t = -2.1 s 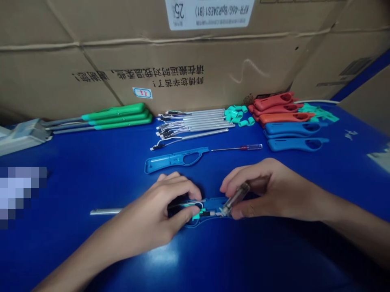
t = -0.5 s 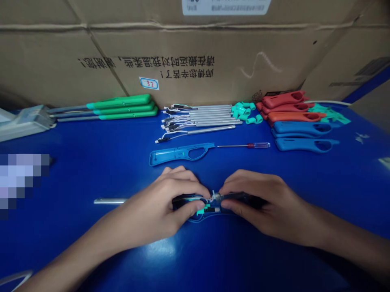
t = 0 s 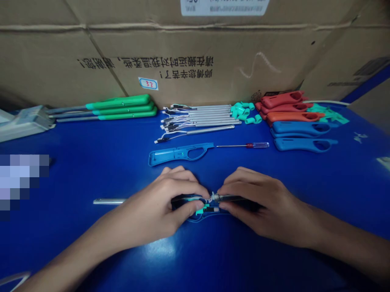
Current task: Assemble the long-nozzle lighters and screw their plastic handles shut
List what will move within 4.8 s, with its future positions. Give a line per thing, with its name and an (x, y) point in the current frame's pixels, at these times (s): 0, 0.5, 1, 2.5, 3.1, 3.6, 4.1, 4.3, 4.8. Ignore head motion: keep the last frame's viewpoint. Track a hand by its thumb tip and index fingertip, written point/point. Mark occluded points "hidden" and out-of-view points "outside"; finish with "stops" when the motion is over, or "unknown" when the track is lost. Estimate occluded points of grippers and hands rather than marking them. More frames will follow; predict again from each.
left hand: (201, 202)/(211, 205) (199, 201)/(208, 204) (199, 203)/(209, 204) (202, 199)/(206, 207) (204, 198)/(206, 208) (202, 198)/(205, 209) (200, 199)/(203, 206) (201, 198)/(205, 208) (201, 198)/(204, 209)
right hand: (224, 202)/(217, 200) (227, 206)/(223, 207) (223, 208)/(220, 207) (222, 209)/(216, 201) (220, 209)/(216, 204) (218, 210)/(217, 205) (223, 207)/(221, 204) (220, 208)/(218, 203) (219, 206)/(214, 198)

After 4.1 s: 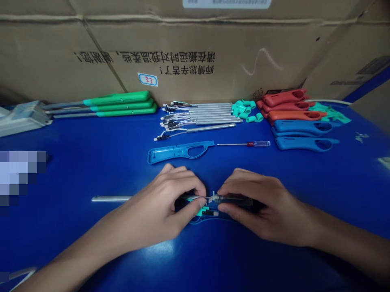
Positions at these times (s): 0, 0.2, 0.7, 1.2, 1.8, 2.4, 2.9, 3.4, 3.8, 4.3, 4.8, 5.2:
clear lighter gas tank: (234, 200) (232, 200) (231, 199) (231, 198) (230, 201) (231, 202) (231, 202) (232, 203) (232, 205) (236, 208) (235, 206) (233, 203)
left hand: (200, 197)/(203, 204) (201, 196)/(205, 207) (201, 196)/(204, 208) (201, 198)/(206, 210) (203, 198)/(206, 210) (203, 201)/(210, 204) (205, 203)/(212, 207) (205, 203)/(212, 207) (208, 206)/(212, 209) (208, 219)/(213, 203) (209, 214)/(211, 201) (210, 213)/(212, 201)
right hand: (223, 206)/(221, 203) (221, 207)/(218, 202) (219, 205)/(215, 197) (219, 204)/(215, 197) (220, 207)/(214, 203) (220, 209)/(215, 201) (220, 211)/(217, 203) (222, 210)/(218, 204) (221, 212)/(219, 206) (225, 211)/(221, 209) (227, 206)/(221, 206) (227, 202)/(219, 201)

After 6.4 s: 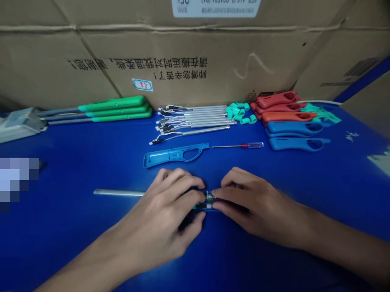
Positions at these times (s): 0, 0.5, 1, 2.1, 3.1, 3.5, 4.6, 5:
blue lighter body with metal nozzle and green trigger: (197, 206) (196, 213) (197, 214) (197, 215) (197, 214) (197, 214) (194, 206) (192, 201)
left hand: (203, 206)/(209, 204) (202, 222)/(201, 208) (203, 225)/(203, 210) (202, 225)/(204, 211) (202, 223)/(204, 211) (201, 225)/(204, 212) (201, 220)/(196, 201) (197, 213)/(190, 197)
right hand: (218, 202)/(215, 204) (214, 232)/(207, 215) (212, 233)/(207, 224) (210, 231)/(207, 222) (208, 233)/(209, 223) (208, 234)/(208, 226) (224, 208)/(219, 208) (222, 213)/(212, 192)

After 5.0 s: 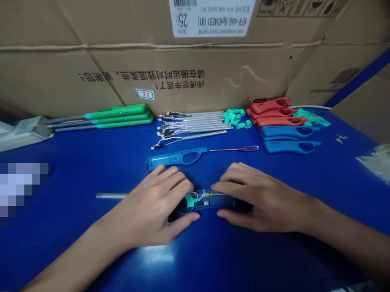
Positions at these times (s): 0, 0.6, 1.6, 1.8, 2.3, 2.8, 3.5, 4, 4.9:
left hand: (197, 212)/(190, 197) (181, 191)/(183, 197) (182, 192)/(185, 197) (180, 193)/(185, 197) (181, 189)/(184, 194) (181, 195)/(189, 192) (182, 197)/(179, 199) (182, 198)/(181, 198) (163, 199)/(163, 203)
right hand: (220, 212)/(210, 193) (221, 204)/(218, 202) (221, 204)/(218, 202) (221, 203)/(218, 202) (221, 205)/(220, 204) (221, 204)/(216, 201) (220, 206)/(218, 204) (221, 204)/(222, 204) (225, 201)/(225, 201)

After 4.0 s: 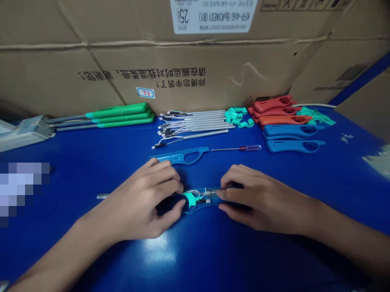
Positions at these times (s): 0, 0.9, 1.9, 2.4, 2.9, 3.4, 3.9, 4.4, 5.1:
left hand: (184, 198)/(182, 198) (165, 199)/(164, 203) (168, 189)/(171, 197) (169, 191)/(171, 197) (168, 189)/(187, 191) (169, 190)/(192, 186) (166, 189)/(190, 188) (171, 190)/(182, 189) (197, 204)/(198, 192)
right hand: (223, 205)/(224, 205) (227, 201)/(227, 202) (228, 203)/(234, 206) (228, 203)/(234, 206) (228, 203)/(234, 206) (227, 201)/(233, 205) (227, 202)/(232, 204) (228, 203)/(225, 200) (225, 208)/(214, 197)

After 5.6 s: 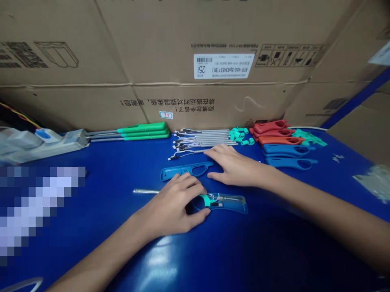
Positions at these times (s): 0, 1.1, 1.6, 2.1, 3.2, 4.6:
blue lighter body with metal nozzle and green trigger: (207, 201) (204, 212) (211, 195) (212, 196) (211, 201) (210, 202)
blue handle cover half: (188, 170) (209, 194) (215, 189) (219, 188) (217, 199) (216, 201)
left hand: (208, 209)/(208, 199) (244, 227)/(234, 207) (215, 201)/(215, 177) (187, 192)/(192, 175) (185, 195)/(191, 192) (183, 195)/(185, 198)
right hand: (210, 174)/(204, 160) (182, 202)/(201, 190) (242, 203)/(237, 188) (247, 193)/(242, 183) (244, 209)/(238, 201) (241, 211)/(235, 204)

